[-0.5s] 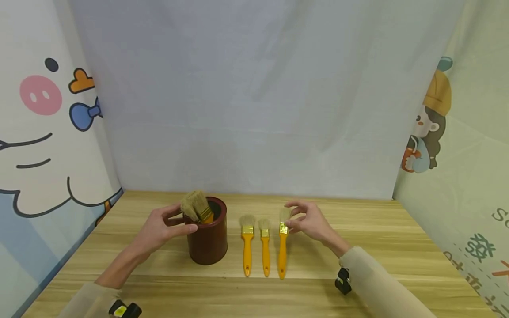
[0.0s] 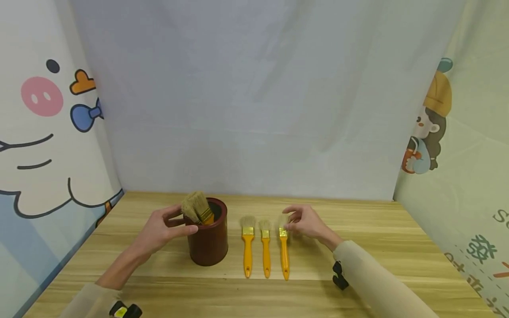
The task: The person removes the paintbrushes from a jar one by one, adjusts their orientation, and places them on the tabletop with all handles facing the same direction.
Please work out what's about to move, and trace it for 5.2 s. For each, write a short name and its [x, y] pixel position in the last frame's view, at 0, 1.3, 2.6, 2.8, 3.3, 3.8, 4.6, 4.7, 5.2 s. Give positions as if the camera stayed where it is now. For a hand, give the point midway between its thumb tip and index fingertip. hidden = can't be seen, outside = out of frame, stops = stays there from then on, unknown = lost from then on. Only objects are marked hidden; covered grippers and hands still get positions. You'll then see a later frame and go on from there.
narrow yellow-handled paintbrush: [284, 245] [283, 246] [286, 271] stops
right hand: [278, 217] [277, 221] [276, 212] [268, 211] [236, 205] [212, 201] [205, 205] [206, 207] [203, 204]

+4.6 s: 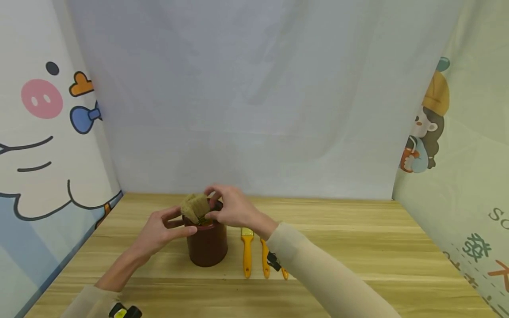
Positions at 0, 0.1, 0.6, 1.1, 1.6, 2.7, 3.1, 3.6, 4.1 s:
wide yellow-handled paintbrush: [204, 214] [204, 214] [203, 215] [204, 216] [206, 215] [211, 202] [212, 197] [219, 178] [235, 177]
right hand: [205, 205] [206, 208] [203, 204] [204, 204] [206, 201] [210, 182] [211, 174] [222, 155] [238, 155]

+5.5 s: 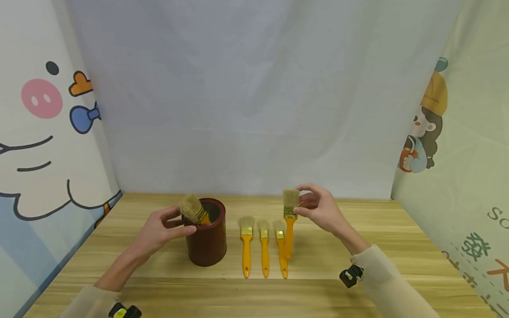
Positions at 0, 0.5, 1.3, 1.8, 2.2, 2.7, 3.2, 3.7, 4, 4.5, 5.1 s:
wide yellow-handled paintbrush: [290, 223] [301, 235] [301, 243] [300, 246] [301, 246] [301, 247] [300, 247] [299, 248] [299, 248] [301, 265] [301, 265]
right hand: [289, 198] [297, 207] [294, 215] [294, 219] [294, 221] [294, 221] [294, 222] [294, 223] [295, 223] [279, 208] [226, 201]

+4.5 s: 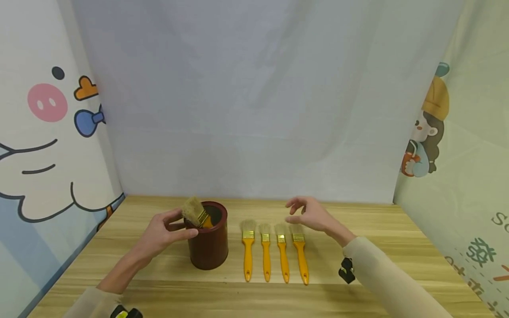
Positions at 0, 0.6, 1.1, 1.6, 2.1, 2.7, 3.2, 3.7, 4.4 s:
wide yellow-handled paintbrush: [202, 217] [202, 217] [202, 217] [201, 218] [202, 218] [209, 213] [211, 213] [211, 214] [212, 204]
right hand: [281, 211] [228, 204] [206, 201] [197, 204] [200, 208] [208, 199] [209, 195] [209, 196] [210, 182]

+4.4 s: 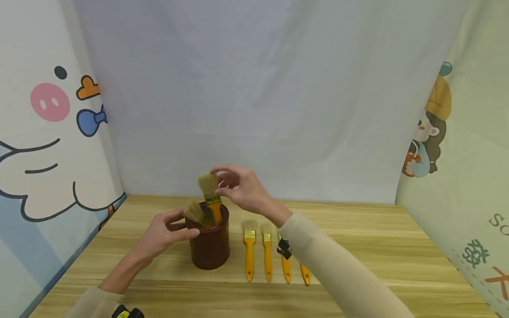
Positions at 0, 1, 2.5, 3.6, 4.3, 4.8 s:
wide yellow-handled paintbrush: [214, 204] [232, 179] [317, 234] [321, 250] [320, 250] [316, 242]
right hand: [212, 182] [233, 154] [312, 205] [313, 222] [311, 224] [308, 213]

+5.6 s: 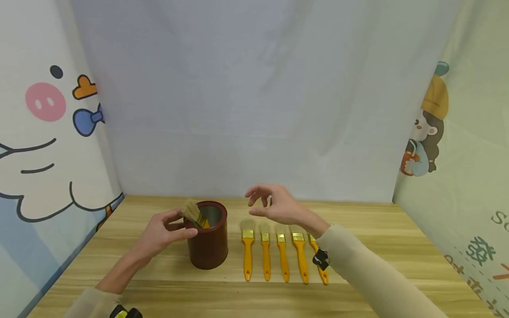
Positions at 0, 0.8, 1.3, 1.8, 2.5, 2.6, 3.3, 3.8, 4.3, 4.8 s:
wide yellow-handled paintbrush: [200, 218] [195, 216] [196, 217] [196, 218] [200, 219] [202, 220] [209, 211] [214, 195] [235, 181] [262, 200]
right hand: [244, 203] [199, 211] [197, 213] [197, 211] [200, 205] [201, 204] [208, 190] [216, 171] [238, 158] [264, 176]

